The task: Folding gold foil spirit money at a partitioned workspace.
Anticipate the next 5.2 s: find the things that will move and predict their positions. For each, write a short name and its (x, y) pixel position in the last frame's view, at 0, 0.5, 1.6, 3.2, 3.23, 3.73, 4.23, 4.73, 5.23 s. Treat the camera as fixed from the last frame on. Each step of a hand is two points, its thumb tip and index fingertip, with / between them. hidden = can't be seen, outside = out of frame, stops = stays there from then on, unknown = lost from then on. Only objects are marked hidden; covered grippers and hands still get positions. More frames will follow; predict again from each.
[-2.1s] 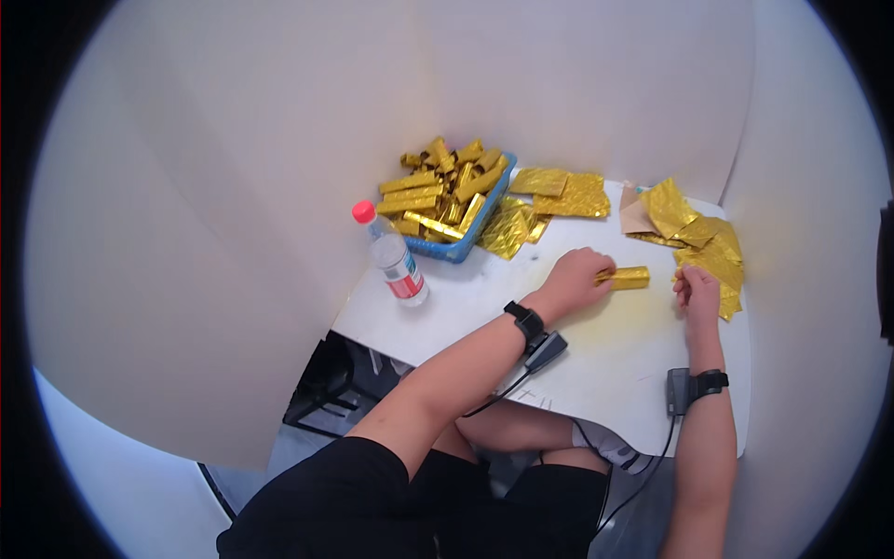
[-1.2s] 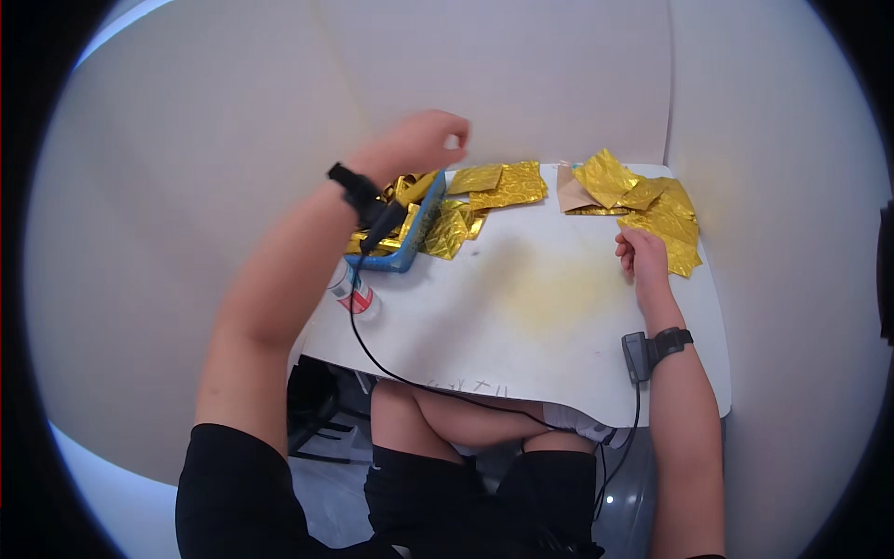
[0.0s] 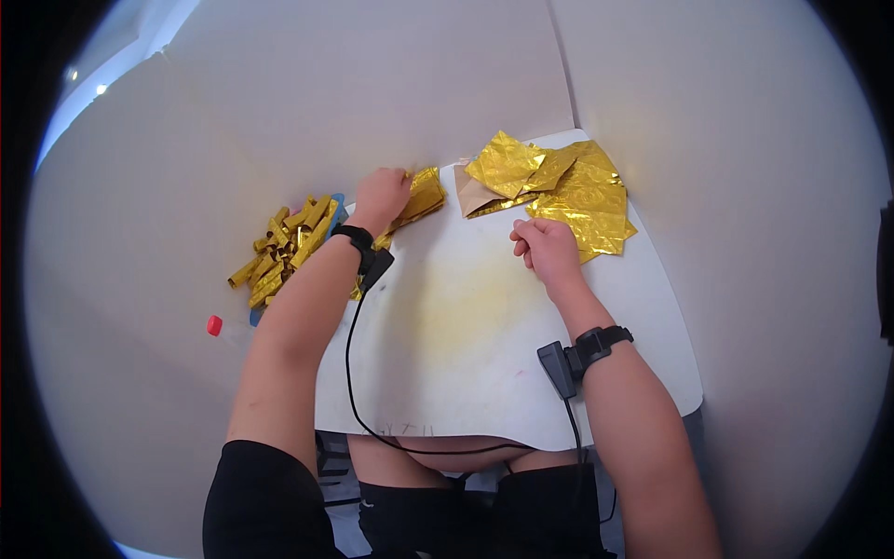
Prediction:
gold foil sheet with tan paper back: (419, 193) (472, 293) (516, 299) (495, 267) (494, 267) (484, 264) (484, 262) (489, 275) (490, 274)
left hand: (411, 174)/(399, 185) (420, 261)/(432, 272) (463, 311)/(465, 293) (449, 308)/(448, 295) (448, 308)/(447, 297) (445, 303)/(444, 297) (448, 306)/(449, 300) (449, 316)/(449, 308) (447, 316)/(446, 310)
right hand: (514, 221)/(511, 240) (488, 246)/(485, 261) (542, 251)/(536, 247) (521, 307)/(511, 281) (522, 308)/(511, 281) (503, 314)/(497, 292) (500, 311)/(501, 295) (505, 307)/(500, 299) (515, 306)/(516, 299)

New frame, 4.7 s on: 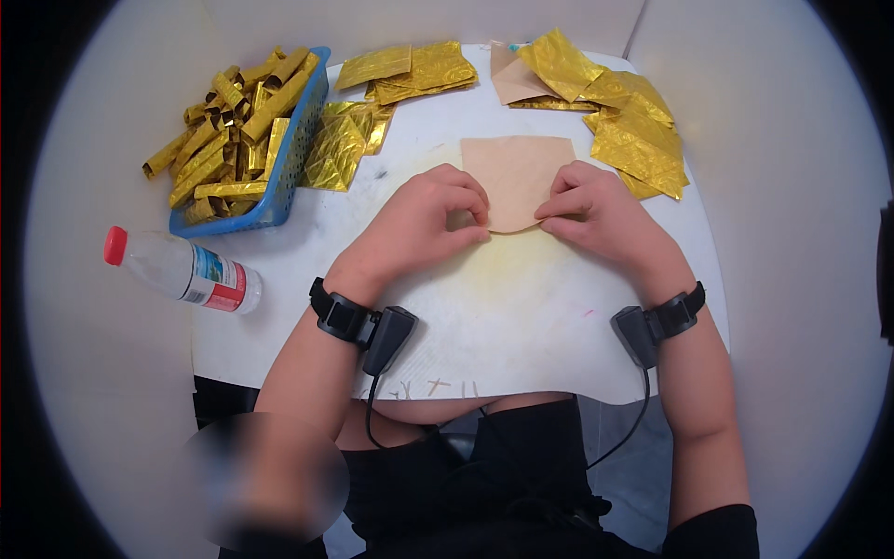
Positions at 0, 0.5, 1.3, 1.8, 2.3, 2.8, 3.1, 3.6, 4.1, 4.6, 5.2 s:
gold foil sheet with tan paper back: (517, 183) (521, 183) (521, 179) (525, 181) (515, 219) (506, 235) (504, 238) (502, 241) (503, 243) (478, 210) (474, 204)
left hand: (478, 230)/(481, 218) (475, 229)/(473, 221) (471, 216)/(455, 214) (470, 210)/(485, 197) (504, 296)/(527, 282) (528, 306)/(538, 291) (531, 314)/(543, 286) (529, 318)/(542, 287) (526, 319)/(542, 287) (512, 262)/(524, 235) (512, 251)/(524, 226)
right hand: (553, 228)/(547, 217) (569, 230)/(570, 222) (560, 214)/(579, 210) (581, 213)/(593, 208) (578, 209)/(591, 204) (567, 205)/(588, 197) (566, 203)/(585, 195) (566, 200)/(582, 194) (565, 229)/(555, 211) (555, 221)/(547, 160) (541, 241)/(531, 176)

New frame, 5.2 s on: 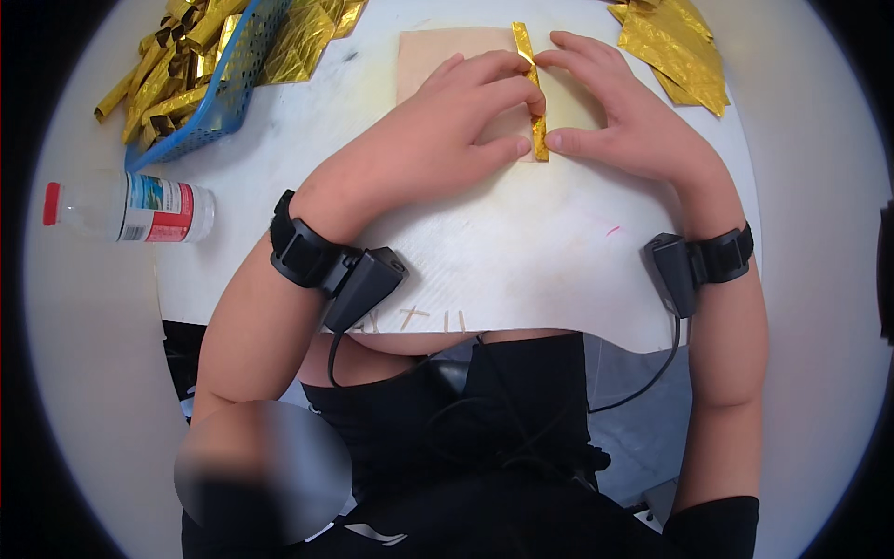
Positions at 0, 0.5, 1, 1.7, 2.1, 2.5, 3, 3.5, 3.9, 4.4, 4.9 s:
gold foil sheet with tan paper back: (468, 87) (465, 87) (465, 90) (466, 89) (464, 90) (462, 91) (465, 91) (464, 93) (474, 90) (492, 91) (481, 86)
left hand: (517, 145)/(533, 115) (515, 136)/(529, 88) (519, 132)/(529, 73) (519, 132)/(518, 70) (520, 134)/(515, 58) (521, 131)/(512, 56) (519, 130)/(512, 56) (527, 142)/(513, 61) (535, 139)/(517, 57) unknown

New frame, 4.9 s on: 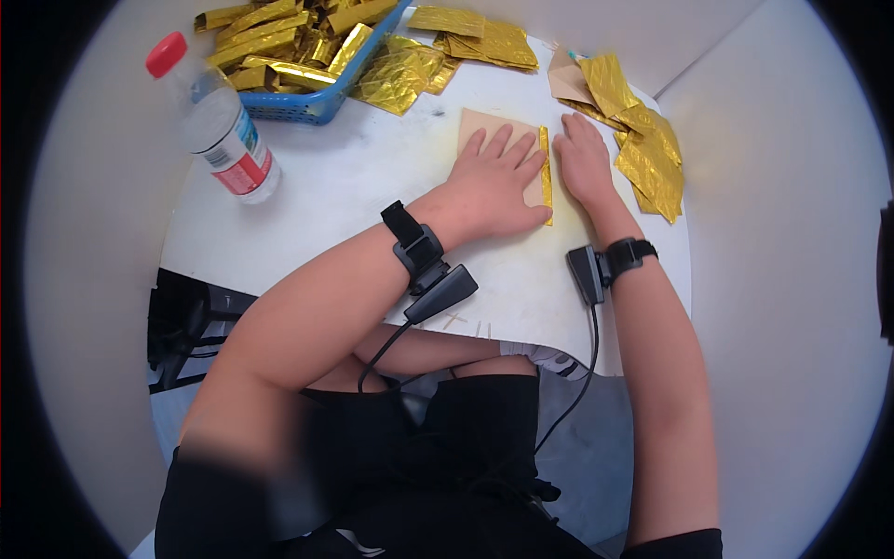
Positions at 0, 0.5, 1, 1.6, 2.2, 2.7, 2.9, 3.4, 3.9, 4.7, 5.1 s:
gold foil sheet with tan paper back: (502, 166) (498, 160) (497, 159) (510, 169) (545, 151) (550, 156) (551, 162) (555, 160) (550, 158) (551, 159) (557, 156)
right hand: (557, 137)/(565, 114) (548, 184)/(552, 144) (547, 227)/(553, 177) (561, 187)/(582, 143) (573, 206)/(574, 183) (569, 206)/(569, 194) (574, 209)/(572, 200) (574, 207)/(574, 201) (571, 198)/(582, 203) stops

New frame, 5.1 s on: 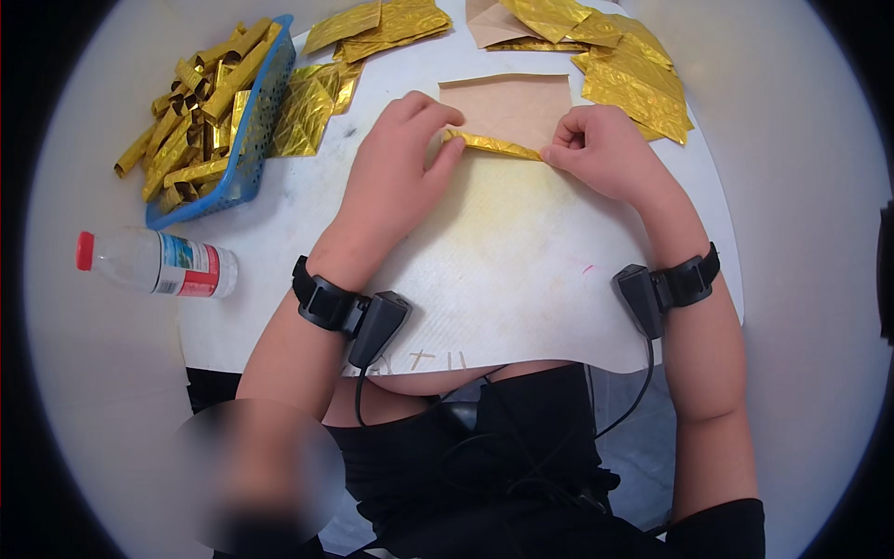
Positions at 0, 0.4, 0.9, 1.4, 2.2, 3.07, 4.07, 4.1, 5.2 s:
gold foil sheet with tan paper back: (506, 116) (504, 118) (498, 168) (499, 176) (498, 177) (498, 178) (492, 180) (493, 180) (488, 171)
left hand: (458, 145)/(452, 139) (468, 160)/(479, 150) (503, 244)/(516, 229) (527, 241)/(542, 203) (528, 244)/(536, 208) (525, 249)/(548, 201) (504, 258)/(527, 223) (504, 259)/(527, 224) (522, 244)/(533, 208)
right hand: (548, 153)/(569, 154) (546, 153)/(568, 156) (560, 161)/(581, 149) (564, 157)/(575, 147) (564, 145)/(568, 143) (568, 143)/(566, 141) (560, 145)/(566, 140) (560, 145)/(566, 140) (542, 122)/(548, 78)

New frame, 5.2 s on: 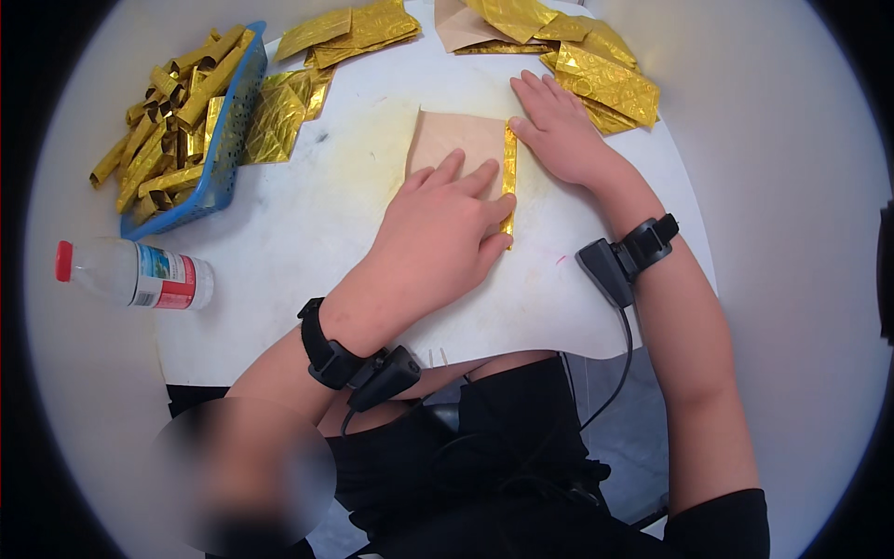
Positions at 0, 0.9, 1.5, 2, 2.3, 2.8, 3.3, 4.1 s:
gold foil sheet with tan paper back: (460, 172) (429, 148) (427, 151) (430, 150) (435, 148) (440, 145) (435, 143) (444, 162)
left hand: (497, 241)/(506, 205) (475, 204)/(474, 161) (479, 201)/(472, 160) (479, 207)/(474, 158) (484, 208)/(476, 160) (488, 208)/(480, 168) (483, 207)/(474, 166) (394, 175)/(389, 153)
right hand: (511, 122)/(516, 80) (495, 164)/(486, 91) (500, 193)/(479, 104) (491, 163)/(485, 96) (492, 144)/(491, 88) (481, 112)/(487, 66) (471, 92)/(478, 56) (496, 174)/(494, 148)

